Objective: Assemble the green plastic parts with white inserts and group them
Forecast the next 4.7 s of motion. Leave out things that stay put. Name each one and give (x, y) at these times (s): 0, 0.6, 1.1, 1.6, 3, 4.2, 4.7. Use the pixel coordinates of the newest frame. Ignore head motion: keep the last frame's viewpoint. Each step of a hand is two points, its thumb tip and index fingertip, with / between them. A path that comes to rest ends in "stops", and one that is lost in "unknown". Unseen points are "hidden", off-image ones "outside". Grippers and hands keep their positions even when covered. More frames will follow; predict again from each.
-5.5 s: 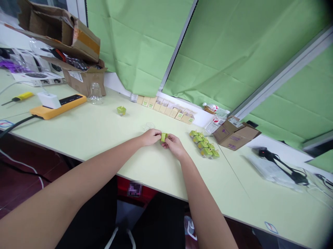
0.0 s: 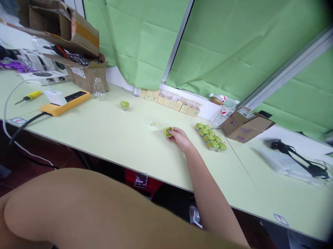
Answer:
green plastic cap: (168, 132) (167, 132) (170, 135) (173, 127) stops
right hand: (167, 131)/(168, 132) (167, 131)/(168, 132) (168, 130)/(170, 130) (172, 125)/(172, 127) (171, 127)/(172, 127) stops

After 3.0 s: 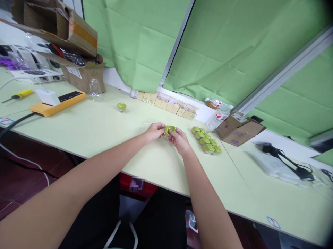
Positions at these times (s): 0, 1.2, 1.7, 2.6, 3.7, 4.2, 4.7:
green plastic cap: (170, 130) (169, 131) (169, 131) (171, 129) (163, 129) stops
left hand: (168, 130)/(168, 130) (167, 131)/(168, 130) (167, 131)/(168, 130) (167, 136)/(173, 122) (162, 135)/(167, 127) (163, 136)/(168, 128) (164, 136)/(169, 130)

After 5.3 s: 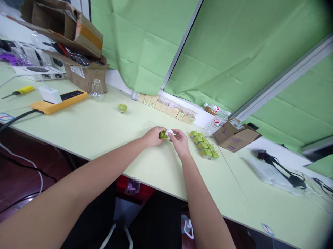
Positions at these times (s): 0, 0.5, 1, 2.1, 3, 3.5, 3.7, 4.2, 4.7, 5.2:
white insert: (170, 132) (169, 133) (169, 133) (168, 134) (165, 134) stops
right hand: (169, 133)/(170, 131) (168, 133)/(171, 132) (168, 133)/(171, 132) (168, 134)/(171, 132) (163, 135)/(165, 132) (163, 136)/(163, 132) (163, 136)/(163, 132) (164, 135)/(164, 131) (163, 135)/(163, 132) (163, 133)/(167, 131)

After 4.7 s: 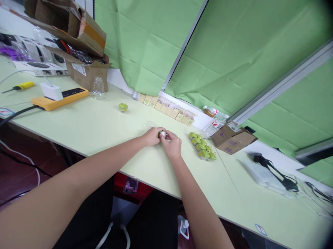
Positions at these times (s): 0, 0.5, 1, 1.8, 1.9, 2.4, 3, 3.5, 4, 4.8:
green plastic cap: (160, 134) (160, 133) (160, 133) (160, 132) (161, 134) (165, 133) (179, 136) (171, 134) (164, 137) (128, 111)
white insert: (163, 134) (164, 132) (164, 132) (164, 131) (165, 134) (169, 133) (176, 139) hidden hidden hidden
small clear plastic cup: (148, 126) (148, 126) (148, 126) (148, 126) (148, 126) (148, 126) (158, 133) (167, 140) (162, 139) (128, 115)
green plastic cap: (203, 154) (203, 154) (203, 154) (203, 154) (203, 154) (203, 154) (203, 154) (203, 154) (203, 154) (201, 147)
small clear plastic cup: (203, 158) (203, 158) (203, 158) (203, 158) (203, 158) (203, 158) (203, 158) (203, 158) (203, 158) (183, 147)
left hand: (160, 139)/(168, 135) (162, 137)/(168, 130) (164, 138)/(167, 130) (165, 138)/(169, 129) (165, 138)/(169, 130) (171, 140)/(174, 129) (167, 131)/(166, 117) (167, 148)/(170, 135) (166, 143)/(167, 139) (143, 122)/(143, 116)
right hand: (163, 136)/(163, 132) (163, 134)/(167, 132) (166, 133)/(167, 133) (172, 134)/(176, 131) (175, 134)/(177, 130) (172, 133)/(166, 134) (181, 134)/(179, 134) (177, 132)/(175, 134) (167, 135)/(166, 136) (201, 148)/(204, 145)

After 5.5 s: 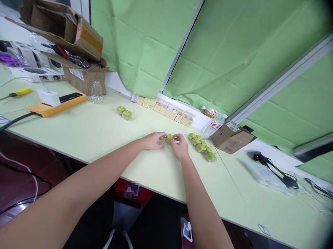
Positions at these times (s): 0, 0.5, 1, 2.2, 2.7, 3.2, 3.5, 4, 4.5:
green plastic cap: (169, 138) (165, 141) (174, 137) (168, 140) (167, 139) (165, 139) (163, 137) (160, 134) (160, 134)
small clear plastic cup: (168, 142) (163, 142) (161, 139) (153, 129) (153, 129) (153, 129) (153, 129) (153, 129) hidden
left hand: (164, 147)/(168, 137) (166, 148)/(168, 140) (166, 145)/(165, 137) (165, 145)/(175, 138) (167, 145)/(175, 139) (168, 147)/(173, 139) (164, 144)/(168, 136) (161, 137)/(164, 133) (161, 136)/(164, 134)
right hand: (172, 137)/(173, 137) (167, 138)/(166, 139) (178, 133)/(177, 136) (169, 141)/(168, 143) (166, 139)/(165, 142) (166, 142)/(167, 144) (172, 140)/(169, 138) (170, 141)/(171, 136) (171, 144)/(170, 137)

